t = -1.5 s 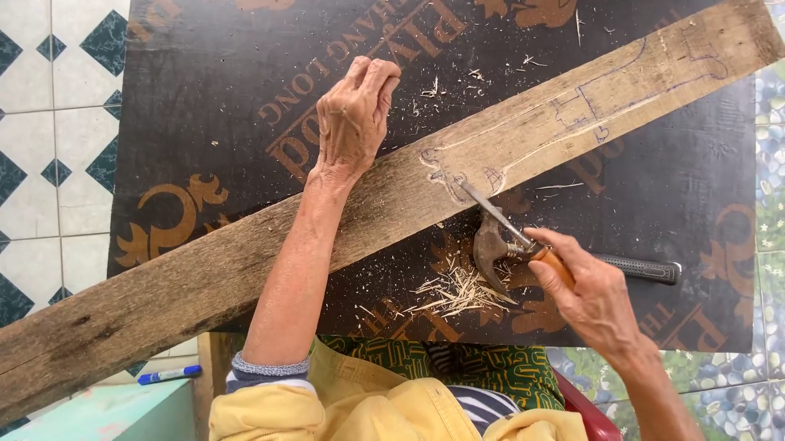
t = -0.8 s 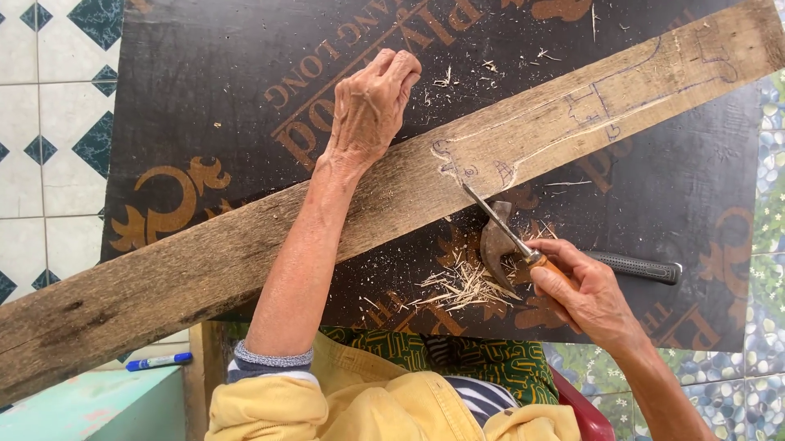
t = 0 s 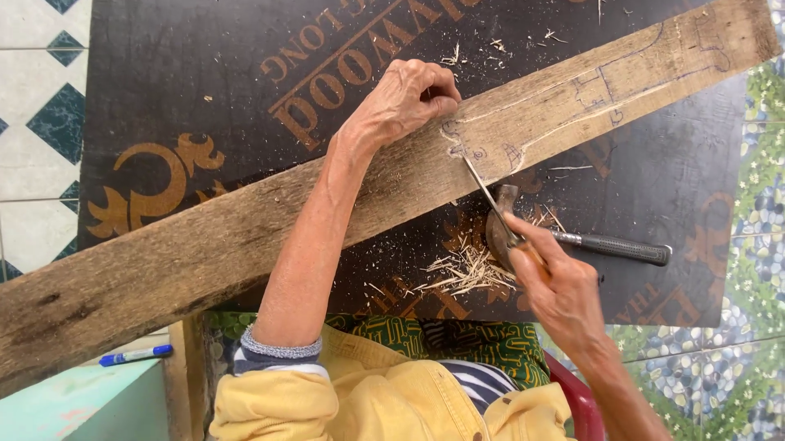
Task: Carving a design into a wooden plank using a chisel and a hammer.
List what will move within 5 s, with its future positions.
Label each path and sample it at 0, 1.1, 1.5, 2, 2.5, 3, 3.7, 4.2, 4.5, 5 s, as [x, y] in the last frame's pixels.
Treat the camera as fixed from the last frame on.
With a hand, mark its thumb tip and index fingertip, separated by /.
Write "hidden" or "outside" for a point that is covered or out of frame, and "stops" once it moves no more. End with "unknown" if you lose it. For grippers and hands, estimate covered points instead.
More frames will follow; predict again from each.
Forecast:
long wooden plank with drawn design: [399, 181] [399, 181] [399, 181] [399, 181] [399, 181] [399, 181] [399, 181] [409, 166] [405, 152] [397, 151]
chisel with orange wooden handle: [513, 234] [512, 241] [510, 235] [535, 243] [563, 244] [569, 246] [585, 240] [521, 37] [542, 31] [540, 60]
left hand: [451, 104]/[451, 112] [441, 98]/[452, 108] [438, 99]/[451, 109] [436, 74]/[440, 74] [464, 218]/[459, 159] [475, 217]/[479, 177] [460, 239]/[456, 158] [331, 223]/[310, 209] [284, 153]/[277, 150] [271, 125]/[257, 108]
right hand: [520, 259]/[514, 221] [518, 265]/[512, 227] [521, 270]/[520, 231] [541, 265]/[538, 227] [567, 269]/[569, 240] [571, 270]/[571, 241] [586, 265]/[586, 244] [518, 55]/[532, 45] [542, 52]/[545, 45] [535, 80]/[547, 73]

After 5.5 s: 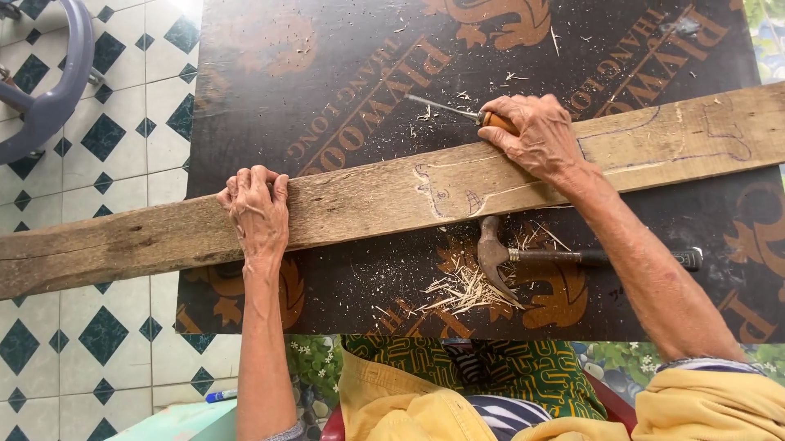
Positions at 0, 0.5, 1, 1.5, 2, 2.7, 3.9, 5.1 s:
long wooden plank with drawn design: [386, 197] [385, 198] [386, 197] [386, 194] [395, 217] [395, 217] [387, 202] [378, 205]
chisel with orange wooden handle: [473, 116] [463, 118] [477, 98] [573, 210] [460, 347] [336, 280] stops
claw hammer with black grip: [580, 257] [580, 257] [580, 257] [580, 257] [580, 257] [585, 259] [644, 270] [644, 270]
left hand: [286, 176]/[274, 185] [280, 176]/[275, 184] [278, 178]/[275, 185] [277, 177]/[275, 182] [496, 367]/[536, 366] [355, 279]/[353, 262] [359, 265]/[345, 266] [359, 263]/[346, 270]
right hand: [481, 126]/[487, 114] [476, 128]/[474, 109] [495, 115]/[499, 99] [594, 230]/[603, 206] [509, 382]/[511, 338] [560, 261]/[568, 248] [549, 194]/[574, 145] [432, 250]/[427, 230]

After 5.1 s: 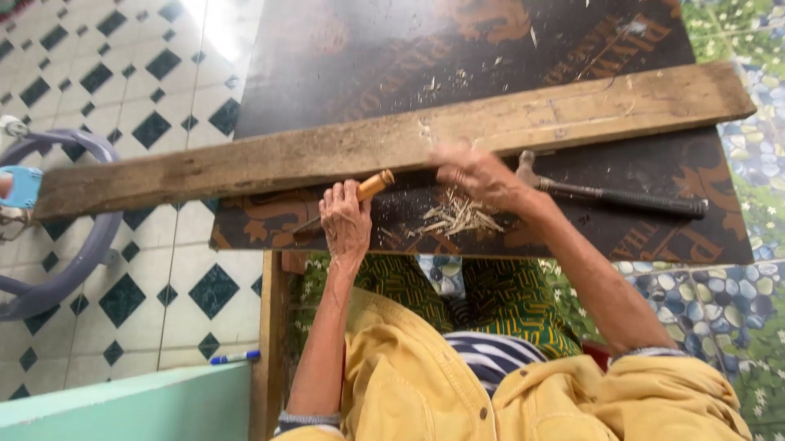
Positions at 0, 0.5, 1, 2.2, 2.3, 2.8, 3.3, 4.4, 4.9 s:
chisel with orange wooden handle: [346, 203] [345, 206] [347, 205] [511, 160] [510, 157] [513, 157] [508, 157] [512, 167] [514, 158]
claw hammer with black grip: [604, 196] [606, 196] [606, 196] [607, 200] [606, 201] [608, 201] [607, 202] [614, 215] [647, 231]
left hand: [369, 190]/[358, 193] [369, 195]/[357, 195] [376, 197]/[362, 193] [517, 157]/[530, 150] [517, 156]/[530, 149] [519, 160]/[532, 149] [535, 161]/[524, 150] [544, 164]/[531, 160] [541, 156]/[536, 150]
right hand: [429, 171]/[427, 166] [545, 196]/[544, 174] [553, 196]/[557, 176] [558, 197]/[564, 184] [557, 197]/[563, 186] [558, 197]/[563, 182] [558, 199]/[565, 188] [563, 206]/[580, 206] [629, 186]/[625, 181]

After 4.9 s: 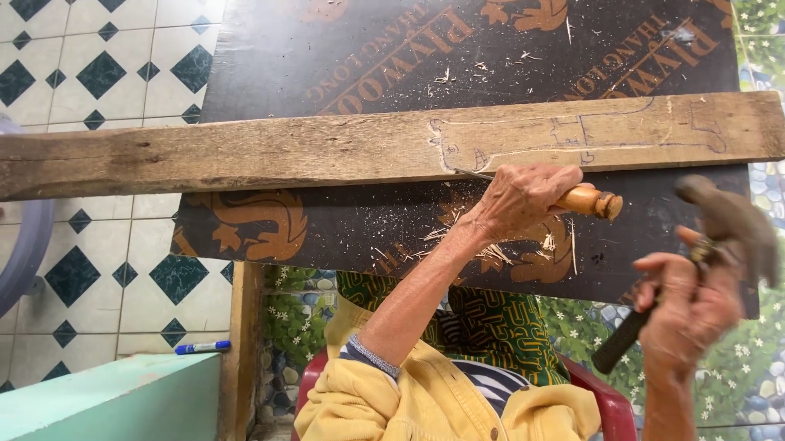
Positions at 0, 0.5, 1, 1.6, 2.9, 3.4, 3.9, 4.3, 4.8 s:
chisel with orange wooden handle: [542, 191] [538, 189] [532, 184] [537, 198] [521, 202] [514, 202] [535, 199] [543, 183] [541, 176]
claw hammer with black grip: [672, 288] [635, 270] [626, 262] [650, 283] [618, 274] [599, 285] [631, 290] [648, 267] [646, 244]
left hand: [574, 193]/[569, 187] [577, 187]/[563, 179] [562, 172]/[563, 164] [582, 198]/[566, 193] [552, 213]/[540, 206] [559, 218]/[536, 207] [565, 188]/[565, 194] [591, 181]/[574, 165] [586, 171]/[571, 153]
right hand: [671, 247]/[667, 240] [627, 250]/[629, 229] [615, 238]/[624, 219] [636, 256]/[645, 231] [617, 258]/[613, 233] [603, 269]/[600, 246] [634, 271]/[628, 249] [651, 251]/[641, 229] [646, 216]/[640, 194]

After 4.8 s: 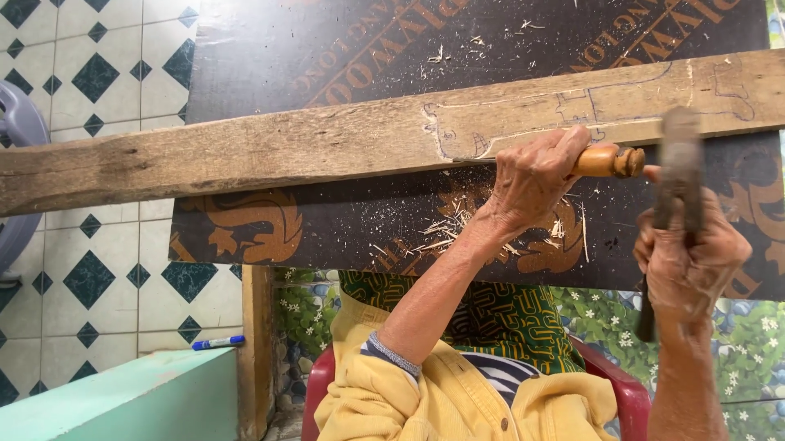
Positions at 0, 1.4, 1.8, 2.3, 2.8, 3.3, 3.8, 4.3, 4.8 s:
chisel with orange wooden handle: [547, 160] [546, 191] [533, 184] [528, 183] [526, 184] [532, 205] [531, 189] [532, 176] [530, 175]
claw hammer with black grip: [666, 233] [660, 252] [648, 253] [631, 248] [627, 250] [624, 266] [644, 261] [652, 247] [631, 247]
left hand: [597, 153]/[580, 134] [613, 188]/[576, 183] [586, 180]/[567, 177] [581, 179]/[560, 178] [576, 180]/[554, 178] [582, 207]/[558, 201] [585, 183]/[559, 185] [584, 160]/[560, 167] [578, 159]/[562, 164]
right hand: [666, 203]/[658, 177] [669, 220]/[656, 208] [651, 233]/[645, 208] [634, 226]/[638, 204] [623, 236]/[633, 211] [624, 242]/[623, 223] [651, 241]/[640, 217] [657, 223]/[669, 200] [624, 230]/[635, 210]

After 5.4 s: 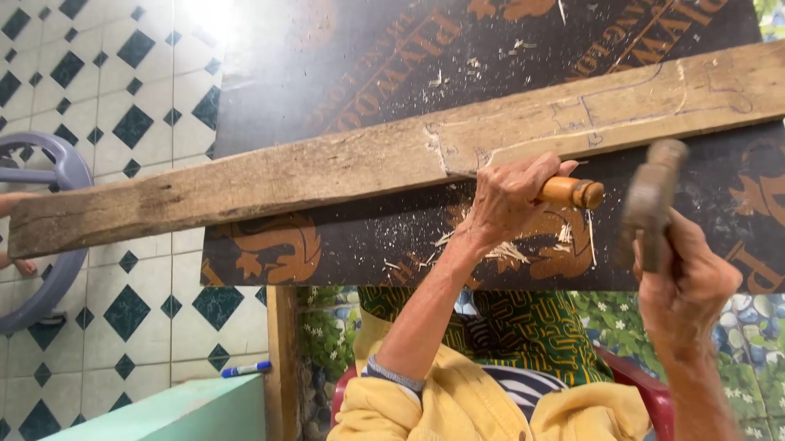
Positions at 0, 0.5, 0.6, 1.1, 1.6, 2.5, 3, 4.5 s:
chisel with orange wooden handle: [525, 185] [523, 185] [522, 185] [519, 191] [515, 194] [495, 193] [527, 212] [397, 193]
claw hammer with black grip: [650, 247] [648, 249] [643, 249] [640, 256] [630, 261] [616, 282] [677, 282] [624, 263]
left hand: [569, 170]/[550, 179] [564, 172]/[552, 172] [567, 179]/[553, 175] [558, 192]/[556, 186] [562, 210]/[547, 198] [518, 203]/[523, 197] [566, 215]/[559, 214] [445, 178]/[428, 184]
right hand: [648, 232]/[657, 208] [639, 231]/[652, 210] [621, 234]/[634, 210] [615, 246]/[628, 209] [611, 245]/[617, 215] [603, 269]/[612, 242] [661, 265]/[671, 250] [555, 243]/[551, 218]

